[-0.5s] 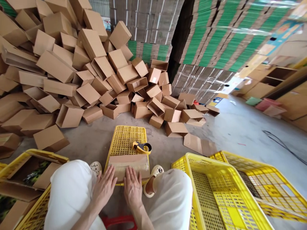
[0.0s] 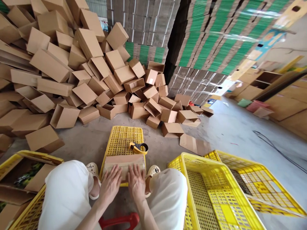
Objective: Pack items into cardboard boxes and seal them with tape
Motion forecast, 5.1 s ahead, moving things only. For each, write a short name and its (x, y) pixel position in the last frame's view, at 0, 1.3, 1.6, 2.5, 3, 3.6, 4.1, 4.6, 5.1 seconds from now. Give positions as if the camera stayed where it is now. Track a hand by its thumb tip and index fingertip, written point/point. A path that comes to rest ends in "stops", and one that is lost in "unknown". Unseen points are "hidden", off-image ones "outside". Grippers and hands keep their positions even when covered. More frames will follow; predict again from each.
taped brown cardboard box: (125, 168) (125, 168) (125, 167) (131, 164) (122, 164) stops
left hand: (118, 176)/(122, 167) (114, 179)/(114, 168) (116, 180)/(120, 169) unknown
right hand: (130, 174)/(129, 165) (133, 179)/(133, 171) (124, 178)/(123, 169) (128, 170)/(134, 155) (123, 180)/(121, 164) (126, 174)/(123, 162) (124, 163)/(123, 153) (126, 157)/(132, 144) (122, 156)/(127, 146)

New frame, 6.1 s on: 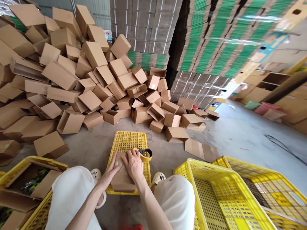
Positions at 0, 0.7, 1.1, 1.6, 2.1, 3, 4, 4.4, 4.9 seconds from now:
left hand: (120, 162)/(118, 152) (126, 169)/(121, 154) unknown
right hand: (124, 157)/(126, 155) (137, 171)/(137, 156) (136, 164)/(138, 153) (139, 166)/(141, 158) (133, 191)/(134, 176) (134, 179)/(136, 168) (145, 176)/(147, 168) (126, 184)/(125, 173) (134, 181)/(135, 172)

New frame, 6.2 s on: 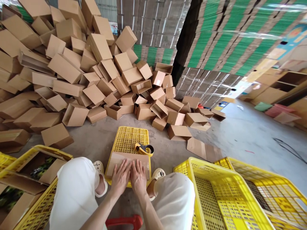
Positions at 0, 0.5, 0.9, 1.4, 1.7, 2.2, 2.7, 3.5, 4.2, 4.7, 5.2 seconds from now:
taped brown cardboard box: (128, 166) (129, 165) (129, 166) (131, 165) (132, 163) (124, 160) (124, 158) (125, 160) (124, 161) (123, 161) (121, 161)
left hand: (127, 171)/(132, 162) (123, 179)/(129, 169) (118, 167)/(118, 159) (115, 166)/(116, 157) unknown
right hand: (133, 171)/(133, 162) (130, 177)/(128, 168) (144, 171)/(146, 164) (146, 168)/(150, 159) (126, 172)/(134, 155) (125, 173)/(124, 160) (126, 162)/(126, 153) (128, 170)/(128, 158) (133, 157)/(135, 152) (130, 152)/(132, 151) (124, 156)/(130, 144)

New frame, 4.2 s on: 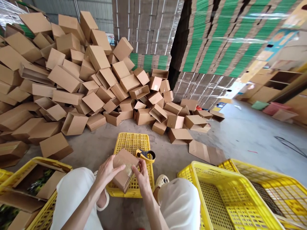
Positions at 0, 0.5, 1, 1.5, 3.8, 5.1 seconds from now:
taped brown cardboard box: (124, 169) (124, 170) (121, 170) (122, 171) (135, 176) (133, 174)
left hand: (122, 164)/(116, 155) (115, 156)/(117, 158) (115, 152)/(119, 155) (117, 153)/(121, 156) unknown
right hand: (133, 165)/(136, 159) (130, 160)/(133, 158) (125, 164)/(130, 152) (120, 152)/(123, 146) (113, 188)/(116, 175) (143, 178)/(145, 168)

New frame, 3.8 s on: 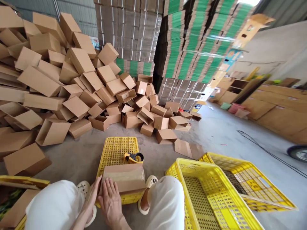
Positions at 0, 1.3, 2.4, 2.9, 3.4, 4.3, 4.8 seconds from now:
right hand: (101, 194)/(104, 180) (132, 178)/(134, 169) (131, 187)/(131, 178) (133, 183)/(133, 175) (139, 168)/(138, 171) unknown

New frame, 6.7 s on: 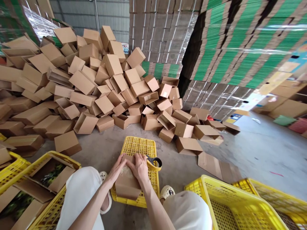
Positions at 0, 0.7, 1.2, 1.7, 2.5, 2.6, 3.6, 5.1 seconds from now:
taped brown cardboard box: (129, 178) (130, 177) (130, 179) (131, 180) (139, 178) (139, 176) (137, 178) (137, 174)
left hand: (125, 158)/(126, 153) (124, 156)/(126, 155) (129, 160)/(127, 155) (127, 157)/(129, 159) (141, 186)/(125, 166) (140, 180)/(124, 161) (135, 161)/(133, 160) (129, 171)/(126, 165)
right hand: (127, 159)/(131, 160) (140, 164)/(140, 157) (144, 167)/(143, 161) (143, 176)/(147, 163) (148, 181)/(153, 171) (146, 181)/(154, 167) (137, 156)/(137, 161) (143, 173)/(144, 171)

